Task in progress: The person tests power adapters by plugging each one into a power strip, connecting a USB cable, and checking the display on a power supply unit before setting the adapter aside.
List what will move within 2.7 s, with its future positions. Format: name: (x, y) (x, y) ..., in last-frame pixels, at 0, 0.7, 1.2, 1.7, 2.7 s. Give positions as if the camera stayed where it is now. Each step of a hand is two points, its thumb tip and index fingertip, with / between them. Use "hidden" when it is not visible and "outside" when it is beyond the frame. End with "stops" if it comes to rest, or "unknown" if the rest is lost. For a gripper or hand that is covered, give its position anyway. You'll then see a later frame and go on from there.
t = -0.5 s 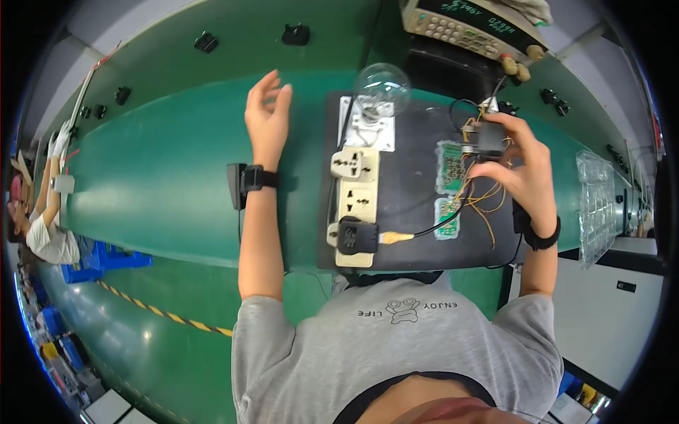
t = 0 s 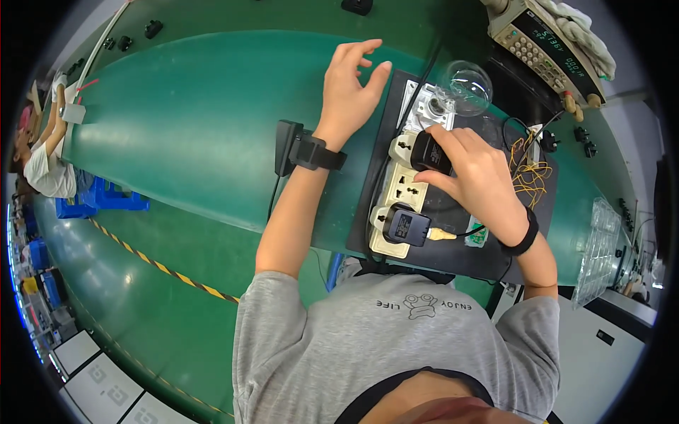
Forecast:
black power adapter: (406, 226) (404, 227) (375, 174) (360, 23) (365, 14)
black power adapter: (547, 140) (547, 140) (547, 140) (547, 140) (566, 170)
black USB cable with yellow plug: (446, 235) (439, 233) (452, 164) (442, 163) (440, 169)
left hand: (389, 68)/(380, 46) (394, 252)/(408, 211) (372, 202)/(369, 137) (367, 30)/(344, 20) (359, 50)/(331, 25)
right hand: (424, 180)/(434, 130) (455, 244)/(453, 225) (467, 177)/(467, 165) (457, 177)/(457, 163) (558, 178)/(569, 158)

